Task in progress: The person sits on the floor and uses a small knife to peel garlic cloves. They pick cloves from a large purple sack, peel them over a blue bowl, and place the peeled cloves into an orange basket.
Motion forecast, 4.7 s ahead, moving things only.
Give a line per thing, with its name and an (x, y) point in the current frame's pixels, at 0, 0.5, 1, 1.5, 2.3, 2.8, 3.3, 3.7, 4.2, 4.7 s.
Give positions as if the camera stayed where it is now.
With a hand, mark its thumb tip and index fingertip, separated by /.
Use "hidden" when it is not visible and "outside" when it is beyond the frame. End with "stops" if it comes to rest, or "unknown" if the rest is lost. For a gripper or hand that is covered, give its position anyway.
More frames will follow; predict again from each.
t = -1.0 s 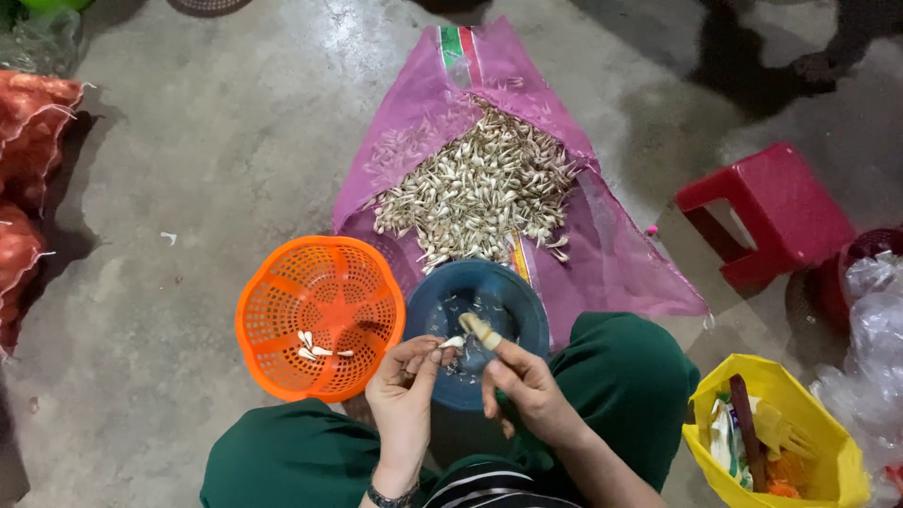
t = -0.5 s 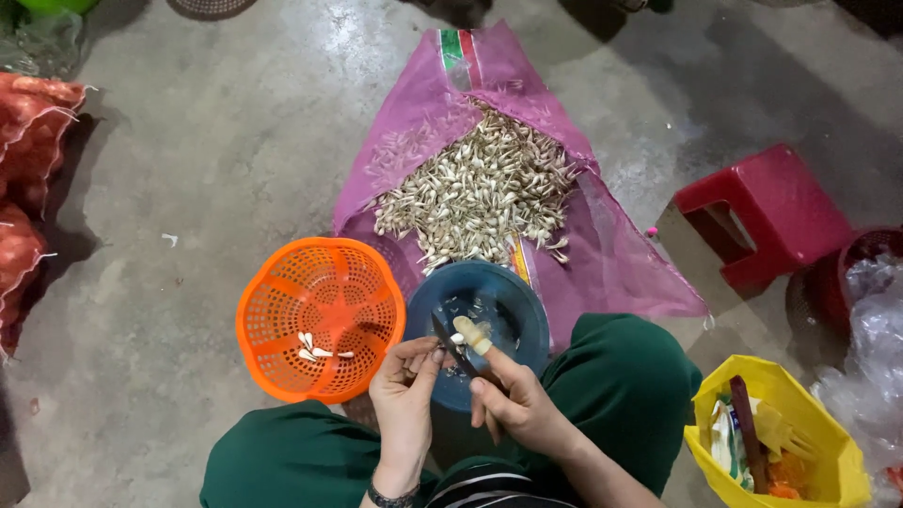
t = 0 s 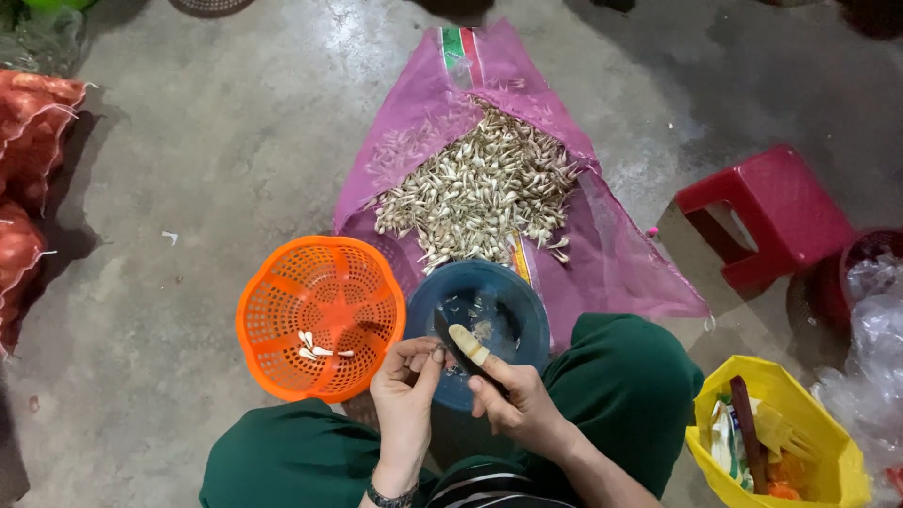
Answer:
right hand: (475, 386)/(457, 345) (475, 386)/(461, 329) (482, 376)/(465, 330) (475, 387)/(453, 349) (481, 384)/(463, 333) (481, 388)/(459, 339) (488, 376)/(471, 328) (484, 378)/(462, 337) (487, 373)/(464, 339) (485, 374)/(465, 330)

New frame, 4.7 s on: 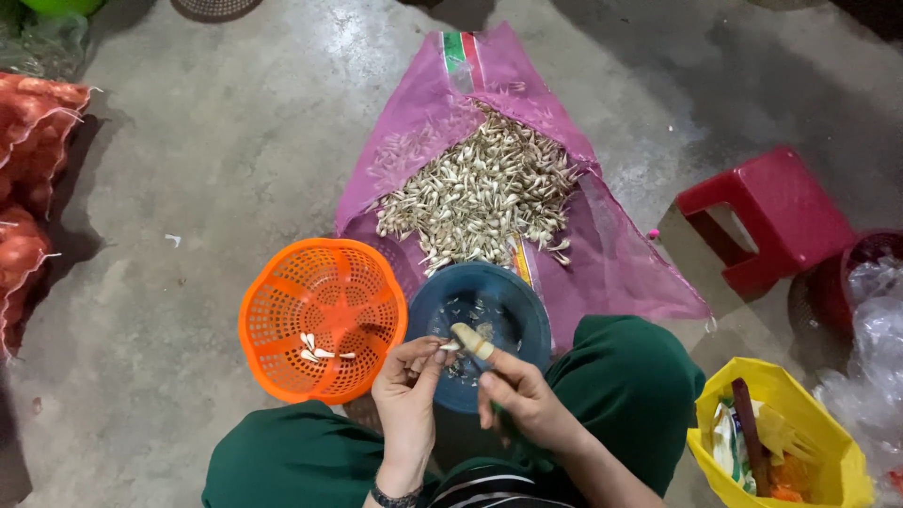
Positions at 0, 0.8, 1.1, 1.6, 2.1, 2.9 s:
right hand: (484, 375)/(465, 331) (474, 390)/(455, 338) (473, 390)/(456, 336) (477, 386)/(460, 337) (490, 369)/(470, 331) (482, 379)/(464, 335)

